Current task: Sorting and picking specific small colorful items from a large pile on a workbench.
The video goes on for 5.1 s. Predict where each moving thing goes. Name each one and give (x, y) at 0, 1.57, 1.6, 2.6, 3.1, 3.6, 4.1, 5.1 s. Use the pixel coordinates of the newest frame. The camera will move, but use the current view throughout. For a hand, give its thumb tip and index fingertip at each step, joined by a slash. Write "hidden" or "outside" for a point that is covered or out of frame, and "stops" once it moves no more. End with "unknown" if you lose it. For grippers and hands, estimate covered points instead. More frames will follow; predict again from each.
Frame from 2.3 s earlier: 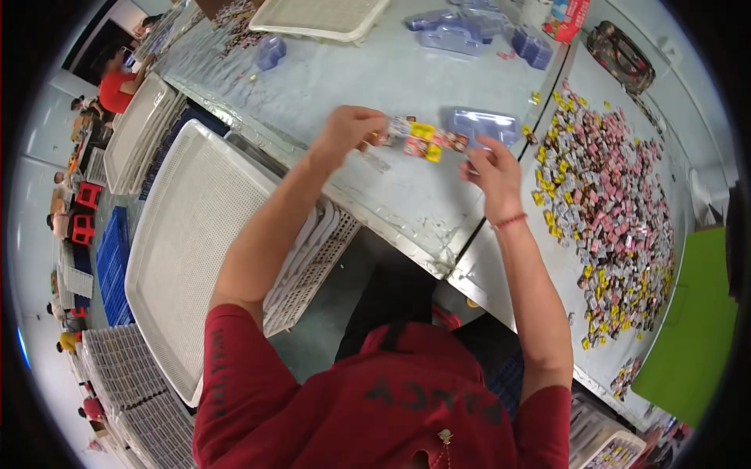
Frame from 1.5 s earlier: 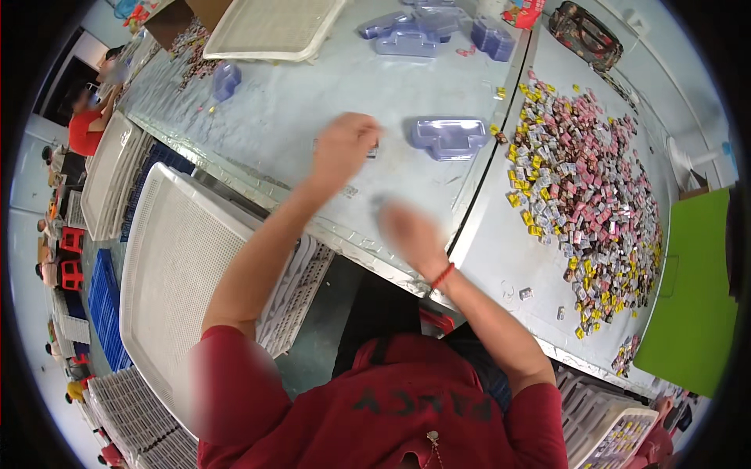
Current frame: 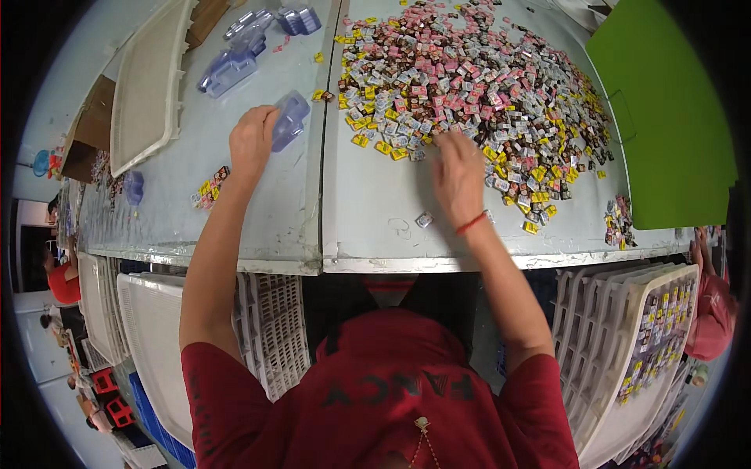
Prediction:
clear plastic blister tray: (287, 121) (386, 227) stops
small yellow packet: hidden hidden hidden (375, 180) (377, 171) (384, 180) (393, 182) hidden
small yellow packet: hidden (398, 161) (397, 162) (418, 177) (413, 171) (417, 177) (418, 177) (389, 224)
small white and blue packet: hidden (384, 193) (384, 193) (383, 183) (390, 177) (405, 179) (404, 180) (375, 226)
left hand: (277, 121)/(274, 118) (381, 168)/(387, 157) (381, 168)/(387, 157) (377, 192)/(385, 174) (379, 181)/(387, 160) (381, 189)/(387, 173) (396, 191)/(396, 176) (378, 234)/(373, 223)
right hand: (433, 161)/(434, 140) (402, 162)/(403, 154) (402, 164)/(402, 156) (423, 186)/(417, 169) (421, 181)/(417, 164) (421, 182)/(417, 168) (421, 183)/(421, 169) (396, 227)/(391, 212)

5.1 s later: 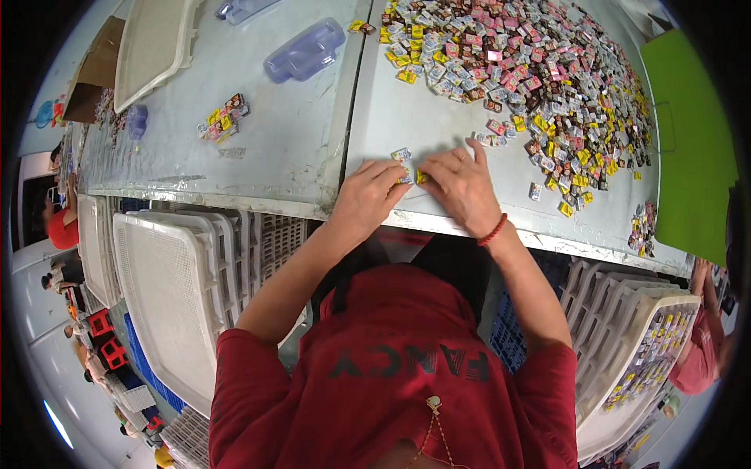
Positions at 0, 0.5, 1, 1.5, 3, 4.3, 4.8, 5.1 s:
small yellow packet: (420, 177) (419, 179) (422, 161) hidden (429, 160) stops
small white and blue packet: (405, 177) (406, 171) hidden hidden (415, 160) stops
small brown packet: hidden hidden hidden hidden (417, 81) (399, 108) hidden hidden
small white and blue packet: hidden hidden hidden hidden hidden (414, 108) (430, 128) (454, 168)
left hand: (407, 187)/(403, 174) (399, 180)/(401, 159) (405, 202)/(408, 163) (414, 220)/(409, 169) (423, 86)/(421, 73) (413, 116)/(407, 103) (429, 136)/(425, 125) (444, 179)/(448, 166)
right hand: (425, 182)/(424, 165) (422, 185)/(425, 170) (415, 187)/(419, 168) (417, 198)/(424, 167) (483, 20)/(481, 15) (469, 138)/(470, 122) (476, 158)/(481, 148) (461, 176)/(465, 164)

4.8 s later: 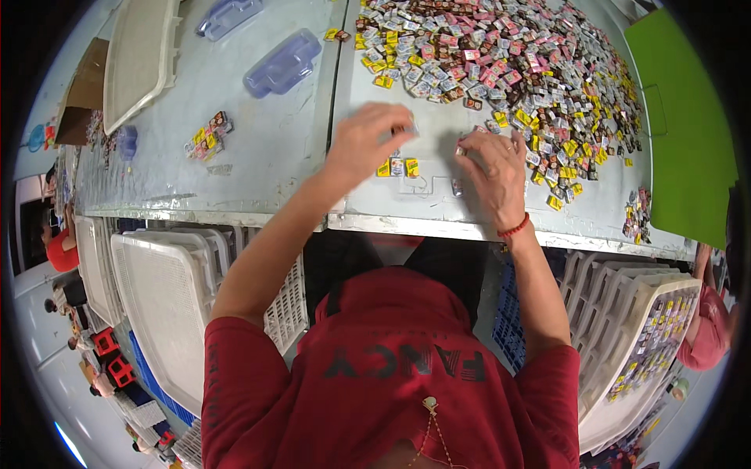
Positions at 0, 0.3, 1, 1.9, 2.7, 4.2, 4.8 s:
small white and blue packet: (411, 130) (438, 169) (427, 168) (430, 164) stops
small pink packet: (461, 150) (456, 154) (444, 163) stops
small dark brown packet: hidden hidden hidden hidden (573, 135) (442, 159) (440, 158)
left hand: (410, 138)/(405, 127) (429, 180)/(431, 167) (417, 179)/(423, 165) (417, 182)/(423, 159) (407, 178)/(396, 122) (431, 199)/(433, 150) (429, 197)/(431, 143)
right hand: (459, 156)/(464, 146) (446, 175)/(449, 163) (442, 176)/(445, 165) (439, 177)/(442, 164) (570, 131)/(577, 136) (447, 162)/(449, 154) (442, 162)/(448, 150)

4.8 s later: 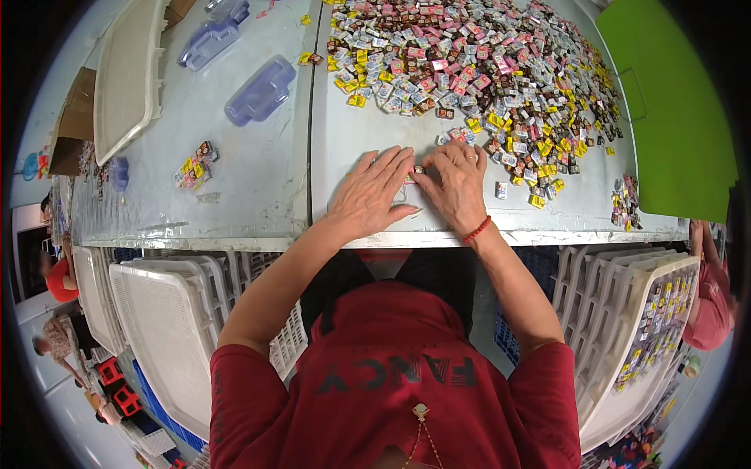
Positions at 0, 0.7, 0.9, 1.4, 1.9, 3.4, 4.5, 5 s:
small white packet: (500, 190) (500, 190) (500, 190) (494, 205) (508, 201) (521, 226) hidden hidden
small yellow packet: (536, 202) (536, 202) (537, 203) (520, 202) (520, 202) hidden (388, 190) (392, 189)
small dark packet: hidden hidden hidden (537, 196) (534, 203) (529, 220) (402, 186) (405, 185)
left hand: (412, 210)/(409, 157) (417, 208)/(420, 163) (478, 209)/(485, 194) (487, 212)/(496, 200) (499, 206)/(506, 195) (504, 231)/(516, 223) (386, 199)/(385, 188) (388, 202)/(388, 192)
right hand: (421, 174)/(426, 162) (487, 207)/(491, 196) (530, 209)/(541, 203) (532, 202)/(542, 197) (531, 208)/(539, 194) (526, 228)/(534, 215) (407, 195)/(406, 186) (410, 202)/(409, 193)

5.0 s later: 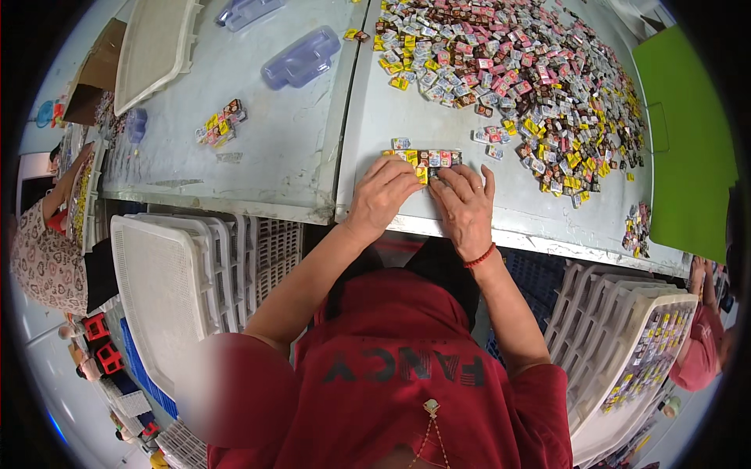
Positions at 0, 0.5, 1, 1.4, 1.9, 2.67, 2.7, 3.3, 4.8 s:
clear blister tray filled with colorful packets: (221, 123) (221, 123) (221, 123) (221, 123) (221, 123) (221, 123) (221, 123) (221, 123) (142, 171)
clear plastic blister tray: (422, 163) (422, 163) (422, 163) (422, 163) (422, 163) (398, 155) (384, 147) (230, 122) (143, 164)
small yellow packet: (388, 159) (388, 159) (388, 159) hidden hidden (356, 154) (339, 148) (207, 134) hidden
small yellow packet: (411, 156) (411, 156) (411, 156) (411, 156) (411, 156) (385, 150) (369, 143) (225, 123) hidden
small white and blue packet: (400, 159) (400, 159) (400, 159) hidden hidden (369, 152) (353, 145) (216, 129) hidden
small brown packet: (422, 157) (422, 157) (422, 157) (422, 157) (422, 157) (397, 149) (383, 142) (231, 118) hidden
small white and blue packet: (434, 158) (434, 158) (434, 158) hidden hidden (409, 151) (394, 143) (237, 115) hidden
small pink packet: (445, 158) (445, 158) (445, 158) hidden hidden (423, 150) (408, 142) (243, 110) hidden
small dark brown packet: (455, 157) (455, 157) (455, 157) hidden hidden (433, 151) (419, 142) (251, 105) hidden
small white packet: hidden (411, 173) (413, 176) (413, 175) (415, 181) (390, 169) (376, 162) (233, 134) hidden
small yellow packet: (421, 175) (421, 176) (423, 178) (422, 175) (424, 182) (399, 170) (384, 163) (236, 131) hidden
small dark packet: (433, 174) (432, 173) hidden hidden hidden (414, 169) (403, 165) (250, 125) hidden
left hand: (413, 188)/(415, 178) (406, 187)/(406, 180) (411, 190)/(407, 183) (413, 195)/(410, 176) (415, 197)/(413, 179) (354, 148)/(349, 135) (335, 142)/(331, 130) (207, 128)/(208, 128) (138, 163)/(153, 156)
right hand: (436, 191)/(436, 182) (436, 190)/(435, 182) (430, 190)/(430, 170) (425, 181)/(427, 164) (428, 173)/(434, 163) (450, 152)/(454, 140) (435, 143)/(438, 131) (263, 102)/(271, 88) (237, 101)/(255, 90)

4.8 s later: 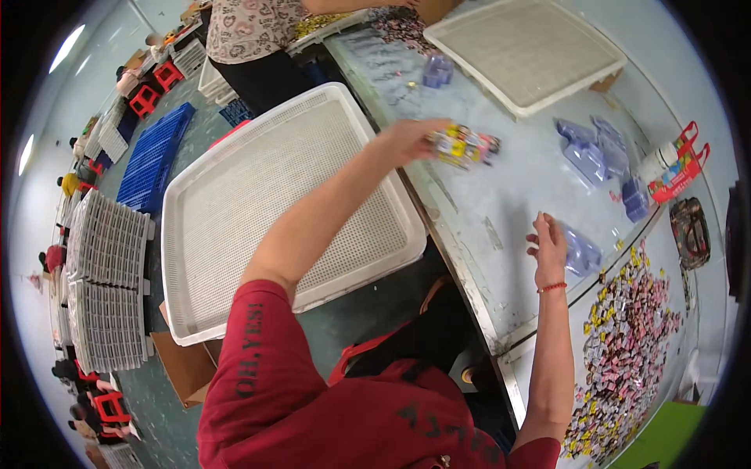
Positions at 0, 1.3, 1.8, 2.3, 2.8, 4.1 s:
clear blister tray filled with colorful packets: (462, 147) (320, 111) stops
clear plastic blister tray: (464, 141) (319, 105) stops
left hand: (447, 121)/(448, 129) (306, 98)/(300, 107) (295, 96)/(283, 118) (539, 207)/(544, 198) (566, 264)/(564, 255) (571, 249)/(564, 239)

